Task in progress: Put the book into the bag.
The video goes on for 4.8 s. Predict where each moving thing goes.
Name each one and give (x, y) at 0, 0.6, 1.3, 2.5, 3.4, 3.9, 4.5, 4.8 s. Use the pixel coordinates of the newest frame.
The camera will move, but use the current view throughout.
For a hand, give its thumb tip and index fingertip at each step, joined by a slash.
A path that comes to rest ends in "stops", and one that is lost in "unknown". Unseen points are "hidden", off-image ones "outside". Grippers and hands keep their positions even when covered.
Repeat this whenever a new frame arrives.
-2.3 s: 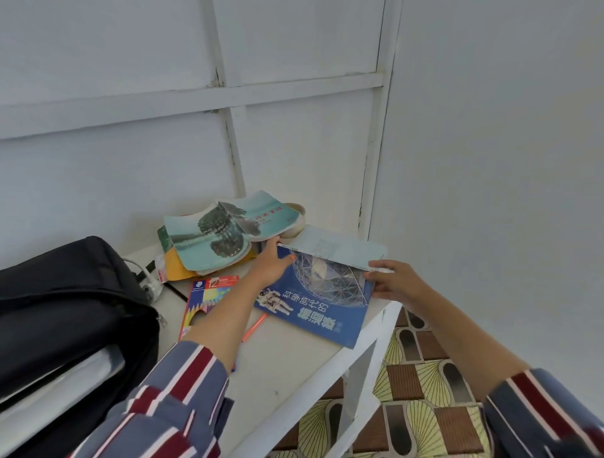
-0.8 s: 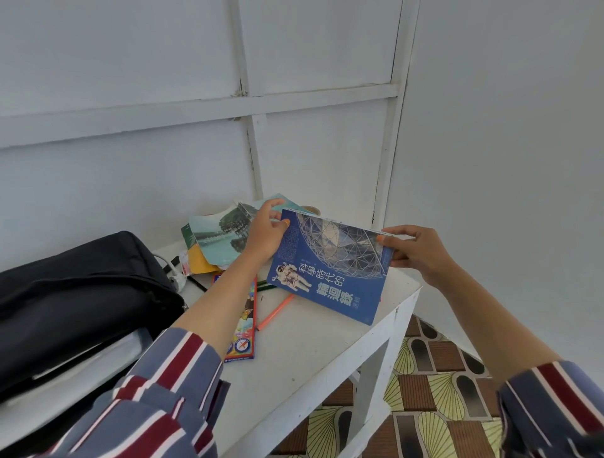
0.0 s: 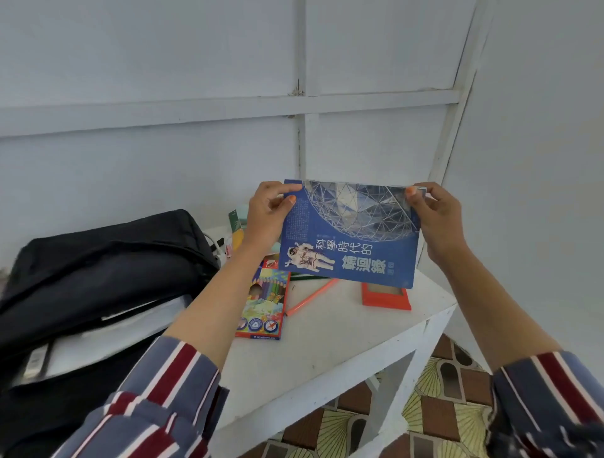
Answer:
blue book with astronaut cover: (351, 232) (214, 276) (184, 362) (156, 314) (139, 302) (134, 298) stops
black backpack: (104, 307) (104, 307) (129, 306) (134, 311) (136, 315) stops
left hand: (291, 195)/(300, 184) (155, 245)/(155, 219) (70, 341)/(96, 331) (76, 301)/(104, 273) (81, 307)/(101, 281) (80, 306)/(101, 282) (75, 306)/(98, 282) (74, 308)/(97, 283)
right hand: (410, 188)/(406, 193) (257, 222)/(263, 215) (221, 332)/(210, 321) (170, 308)/(192, 293) (145, 316)/(130, 304) (139, 304)/(131, 290) (146, 304)/(138, 299) (144, 303)/(137, 297)

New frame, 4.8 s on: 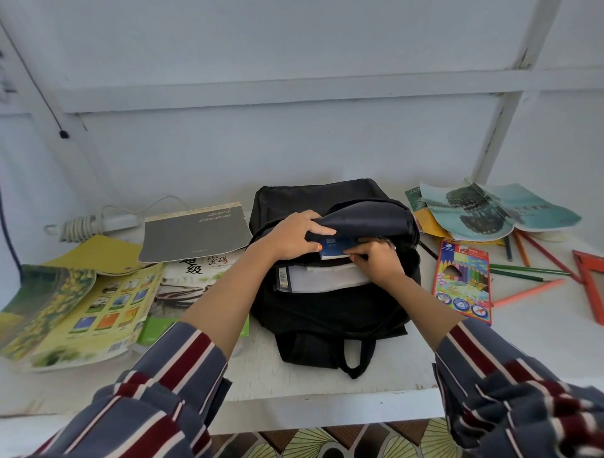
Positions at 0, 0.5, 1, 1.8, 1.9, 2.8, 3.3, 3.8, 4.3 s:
teal book with tree cover: (493, 210) (493, 210) (493, 210) (493, 208) (490, 209) (487, 209) (491, 192) (524, 165) (491, 188)
black backpack: (332, 264) (326, 259) (364, 191) stops
left hand: (320, 244)/(334, 229) (344, 252)/(339, 255) (451, 204)/(450, 198) (468, 183)/(469, 176) (467, 184)/(468, 176) (463, 179)/(466, 169) (471, 159)/(475, 147) (486, 122)/(488, 113) (448, 155)/(460, 126)
right hand: (351, 255)/(343, 248) (408, 281)/(393, 269) (520, 260)/(521, 238) (511, 221)/(524, 208) (511, 220)/(524, 207) (522, 213)/(529, 203) (540, 191)/(539, 186) outside/(603, 150) (600, 159)/(599, 183)

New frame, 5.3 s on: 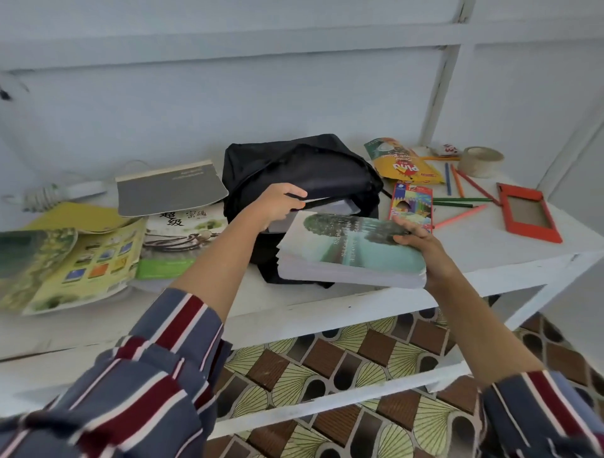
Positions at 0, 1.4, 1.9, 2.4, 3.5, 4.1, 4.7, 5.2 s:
teal book with tree cover: (355, 247) (373, 225) (362, 210) (346, 203) (328, 194) (322, 190) stops
left hand: (302, 203)/(307, 196) (319, 166)/(307, 173) (315, 155)/(305, 160) (324, 184)/(305, 162) (320, 182)/(303, 155) stops
right hand: (393, 237)/(390, 218) (408, 212)/(404, 195) (400, 207)/(407, 187) (359, 195)/(370, 188) (329, 206)/(318, 193) (326, 196)/(314, 187) (322, 199)/(312, 186) (320, 205)/(311, 187)

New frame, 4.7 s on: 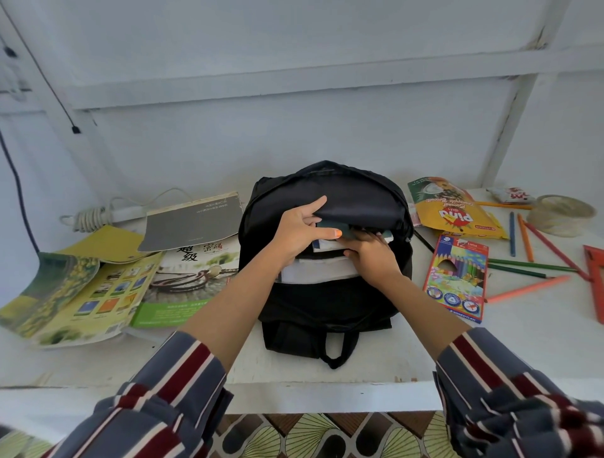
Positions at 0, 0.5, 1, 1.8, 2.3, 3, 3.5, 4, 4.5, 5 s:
gray book: (192, 223) (192, 223) (192, 223) (200, 225) (202, 221) (171, 159) (210, 180) (331, 279) (437, 309) (455, 318)
black backpack: (326, 257) (326, 256) (323, 242) (323, 242) (323, 242) (323, 242) (323, 242) (323, 242) (319, 247) (323, 248)
left hand: (339, 235)/(326, 198) (340, 237)/(327, 199) (320, 239)/(321, 237) (144, 215)/(135, 208) (149, 208)/(150, 199) (112, 153)/(84, 130) (142, 158)/(139, 133) (274, 249)/(280, 218) (311, 303)/(333, 304) (315, 246)/(326, 225)
right hand: (347, 248)/(338, 232) (344, 255)/(336, 233) (341, 263)/(327, 256) (224, 196)/(230, 180) (227, 192)/(227, 172) (215, 124)/(217, 101) (260, 130)/(243, 120) (375, 267)/(368, 246) (495, 310)/(491, 276) (513, 318)/(503, 281)

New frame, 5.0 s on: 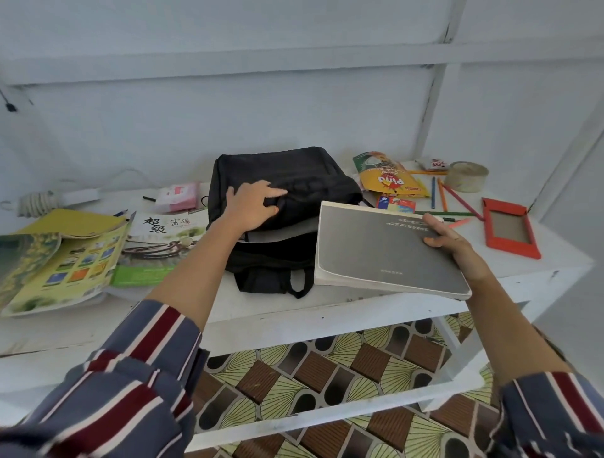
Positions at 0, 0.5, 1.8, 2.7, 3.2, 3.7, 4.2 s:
gray book: (389, 249) (367, 240) (358, 236) (308, 204) (305, 208) (302, 197) (298, 194)
black backpack: (283, 215) (287, 217) (285, 221) (290, 228) (290, 231) (293, 233) (295, 233)
left hand: (276, 204)/(285, 187) (270, 196)/(287, 173) (278, 207)/(285, 180) (272, 192)/(285, 166) (271, 190)/(285, 165) stops
right hand: (425, 239)/(419, 215) (400, 230)/(394, 208) (388, 225)/(387, 200) (305, 220)/(335, 195) (311, 235)/(300, 211) (305, 208)/(296, 197) (302, 206)/(294, 196)

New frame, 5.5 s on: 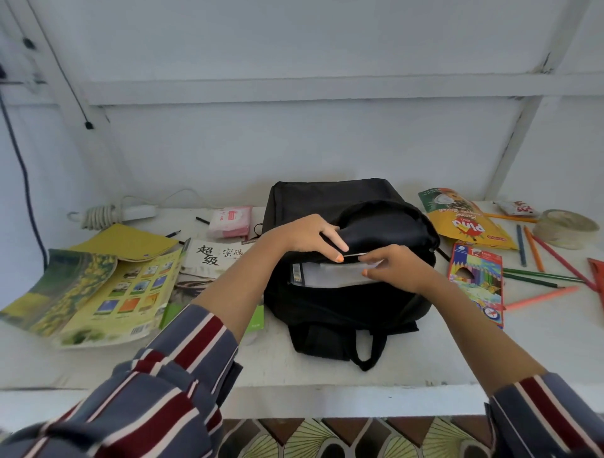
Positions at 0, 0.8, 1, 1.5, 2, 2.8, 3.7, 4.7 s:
book with yellow tulip cover: (80, 274) (80, 274) (100, 277) (111, 290) (132, 278) (195, 202) (427, 270) (442, 316)
black backpack: (347, 263) (364, 240) (364, 240) (364, 240) (364, 240) (364, 240) (364, 240) (337, 251)
left hand: (340, 260)/(348, 249) (129, 254)/(131, 241) (54, 275)/(53, 262) (41, 263)/(30, 255) (44, 240)/(56, 228) (79, 167)/(60, 135) (339, 304)/(345, 232) (336, 292)/(345, 282)
right hand: (361, 272)/(356, 257) (193, 254)/(191, 241) (133, 263)/(141, 244) (107, 264)/(120, 246) (109, 250)/(121, 251) (167, 153)/(163, 153) (477, 291)/(475, 255) (493, 326)/(479, 290)

